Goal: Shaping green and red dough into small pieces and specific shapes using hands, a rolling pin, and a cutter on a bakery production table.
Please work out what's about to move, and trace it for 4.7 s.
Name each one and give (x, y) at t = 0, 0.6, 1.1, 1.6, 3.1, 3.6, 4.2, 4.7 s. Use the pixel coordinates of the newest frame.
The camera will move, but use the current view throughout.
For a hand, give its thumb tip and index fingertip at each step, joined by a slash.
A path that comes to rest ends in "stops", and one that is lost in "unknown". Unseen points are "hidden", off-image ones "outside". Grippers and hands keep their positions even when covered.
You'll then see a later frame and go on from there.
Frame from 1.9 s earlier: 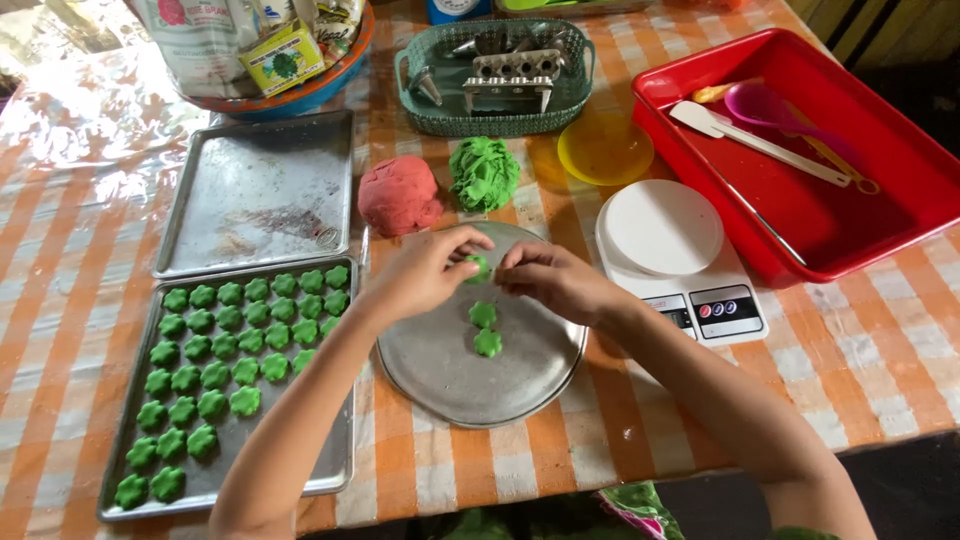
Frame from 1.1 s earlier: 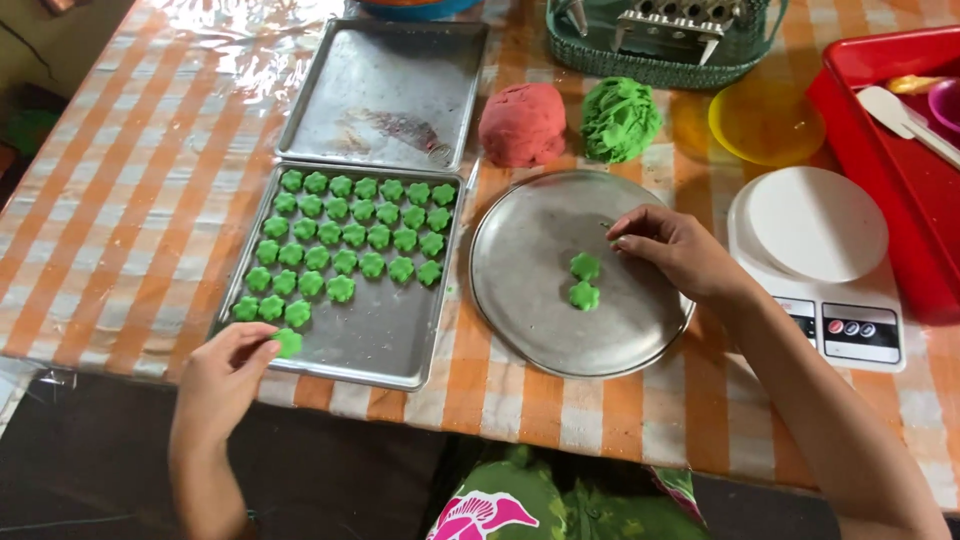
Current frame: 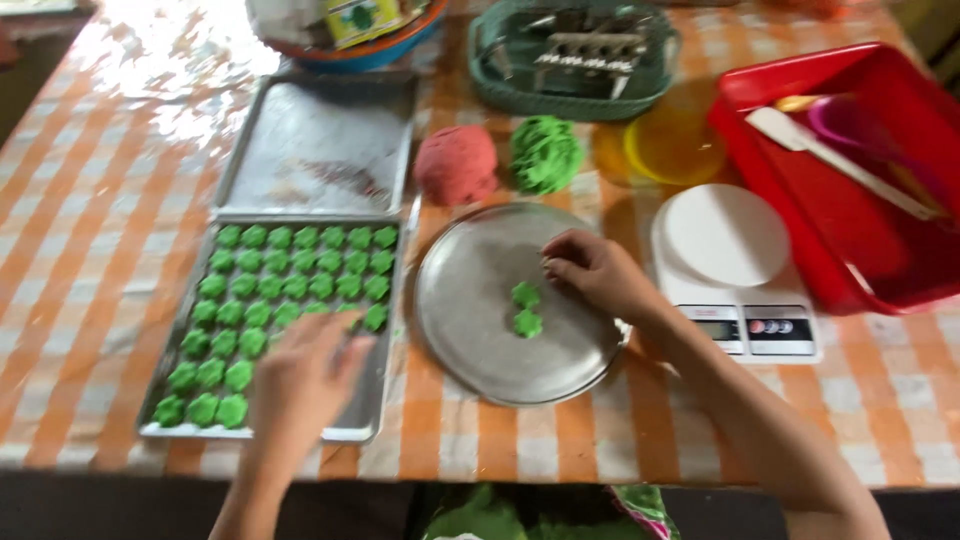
green flower-shaped dough piece: (525, 295) hidden hidden (271, 373) hidden (269, 378) stops
green flower-shaped dough piece: (526, 324) (526, 324) (526, 324) (526, 324) (394, 337) (268, 410) (267, 415) hidden
left hand: (365, 339)/(360, 313) (529, 303)/(530, 293) (323, 314)/(327, 301) (263, 368)/(264, 360) (389, 344)/(405, 327) (259, 414)/(262, 403) (422, 341)/(425, 295) (589, 141)/(565, 145)

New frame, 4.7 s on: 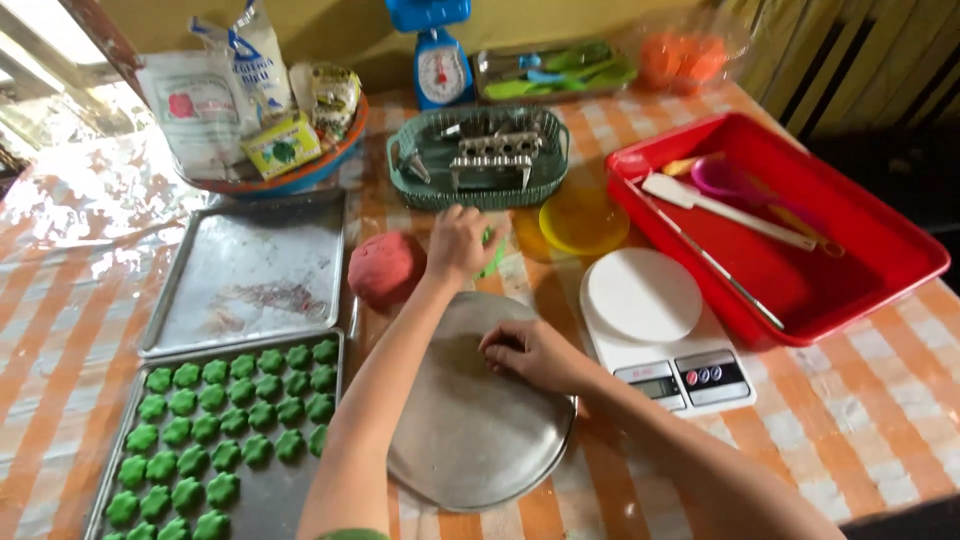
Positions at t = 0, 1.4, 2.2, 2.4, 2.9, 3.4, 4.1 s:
smaller green dough ball: hidden hidden (479, 284) (461, 317) (514, 231) (584, 218) hidden
left hand: (506, 229)/(487, 235) (328, 194)/(364, 181) (476, 260)/(530, 245) (420, 259)/(467, 270) (400, 199)/(428, 137) (473, 213)/(467, 220) (425, 196)/(443, 205)
right hand: (488, 352)/(481, 352) (447, 189)/(459, 220) (536, 268)/(563, 138) (506, 214)/(469, 125) (482, 180)/(478, 218) (579, 139)/(572, 212) (471, 249)/(462, 236)

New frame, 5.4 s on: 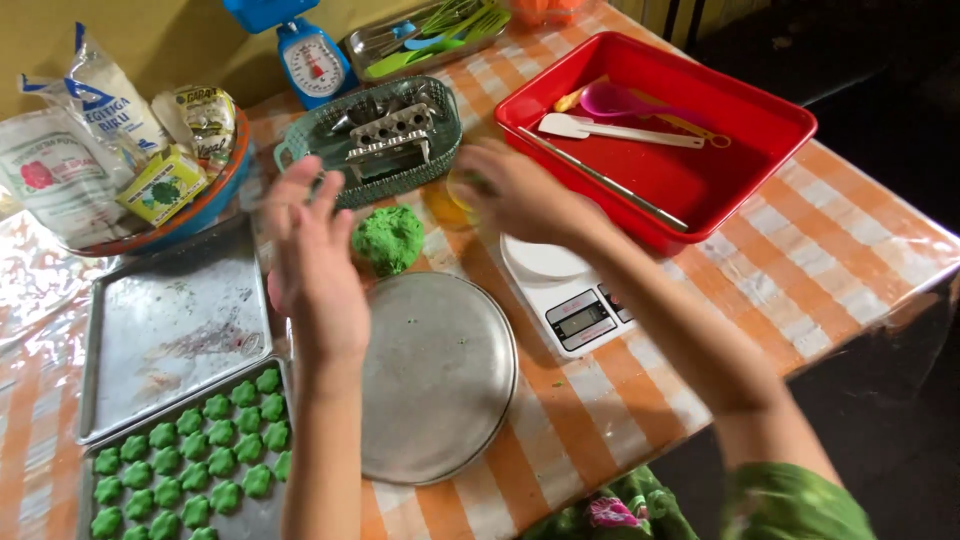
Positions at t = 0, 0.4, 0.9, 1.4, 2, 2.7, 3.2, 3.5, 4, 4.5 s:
smaller green dough ball: (477, 183) (545, 221) (563, 225) stops
white spatula: (618, 133) (618, 133) (618, 133) (618, 133) (610, 129) (630, 93) (443, 246) (422, 248) (428, 253) (420, 250)
left hand: (306, 207)/(309, 164) (204, 379)/(175, 268) outside unknown
right hand: (445, 181)/(449, 193) (516, 223)/(513, 176) (602, 141)/(597, 157) (591, 160)/(578, 161) (654, 153)/(653, 121) (663, 139)/(666, 112) (469, 276)/(447, 240) (451, 284)/(431, 246) (452, 282)/(433, 247) (447, 290)/(428, 255)

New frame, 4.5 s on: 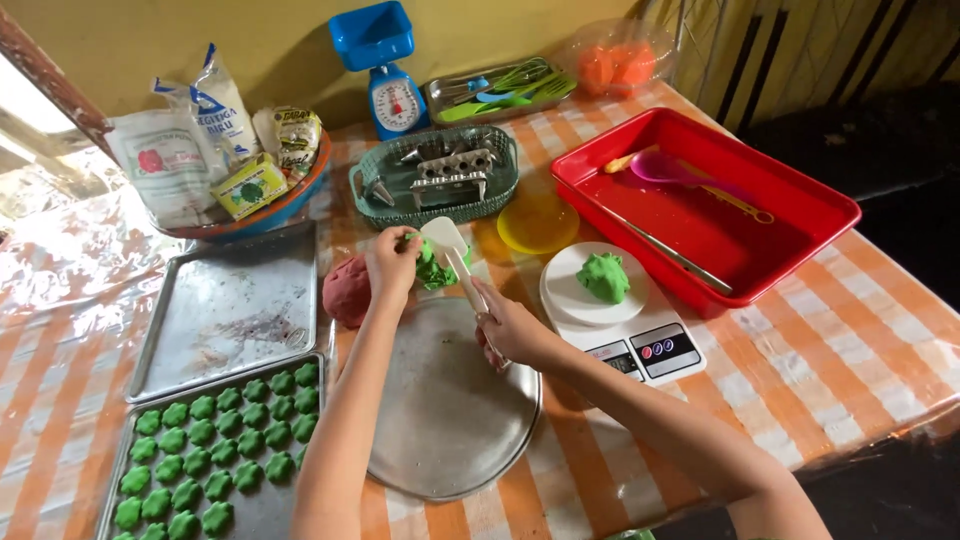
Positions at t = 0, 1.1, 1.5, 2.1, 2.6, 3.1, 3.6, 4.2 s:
white spatula: (463, 278) (691, 138) (721, 151) (816, 173) (744, 137) (561, 216) (587, 185) (734, 146)
small green dough scrap: (405, 241) (571, 284) (576, 271) (576, 271) (566, 280) (557, 262) (546, 240) (416, 253)
left hand: (419, 238)/(416, 234) (563, 278)/(564, 278) (454, 295)/(426, 333) (375, 286)/(356, 291) (568, 298)/(559, 279) (566, 276)/(571, 277) (546, 245)/(551, 244) (417, 256)/(422, 257)
right hand: (483, 318)/(470, 283) (679, 182)/(710, 128) (725, 180)/(724, 159) (793, 199)/(780, 200) (737, 195)/(733, 176) (575, 289)/(577, 268) (605, 268)/(604, 250) (700, 198)/(703, 174)

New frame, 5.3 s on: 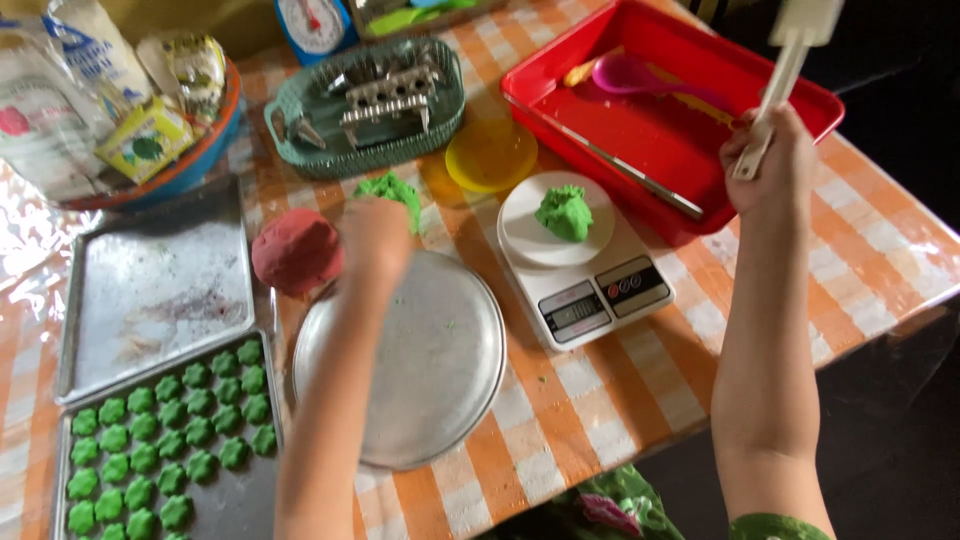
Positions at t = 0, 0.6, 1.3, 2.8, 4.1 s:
smaller green dough ball: (564, 212) (565, 197) (413, 317) (383, 308) hidden
white spatula: (782, 83) (613, 149) (623, 138) stops
left hand: (402, 226)/(400, 235) (585, 211)/(576, 189) (368, 345)/(334, 280) (434, 458)/(364, 402) (428, 455)/(370, 404)
right hand: (762, 111)/(760, 98) (645, 172)/(641, 152) (380, 291)/(394, 306) (353, 292)/(352, 291) (298, 385)/(297, 309)

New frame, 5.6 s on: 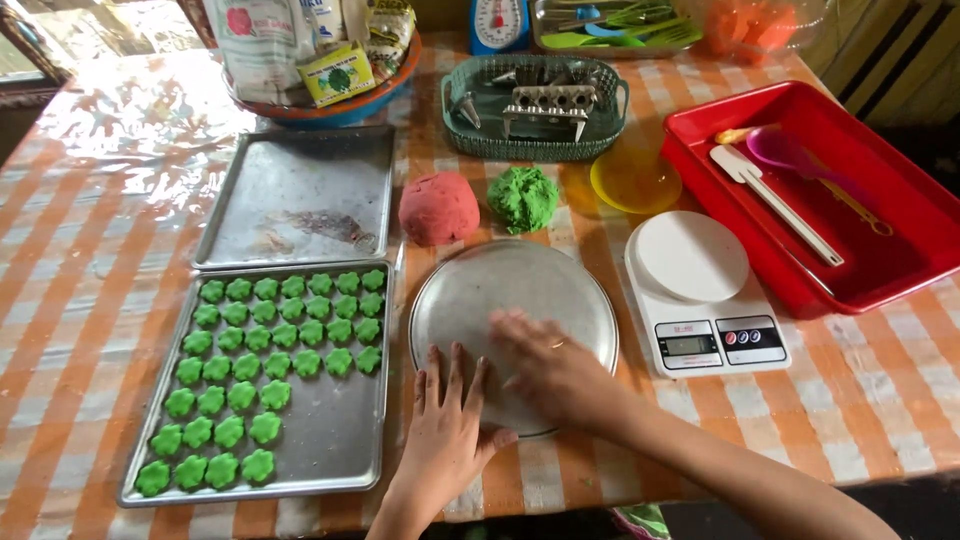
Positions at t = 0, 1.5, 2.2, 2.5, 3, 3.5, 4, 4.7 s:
smaller green dough ball: hidden (562, 320) (563, 316) (491, 322) (538, 299) (540, 351) (517, 314) hidden
right hand: (519, 379)/(490, 329) (542, 304)/(540, 258) (561, 289)/(555, 260) (450, 319)/(436, 273) (530, 273)/(514, 253) (508, 357)/(527, 349) (499, 289)/(487, 237) (477, 299)/(490, 326)

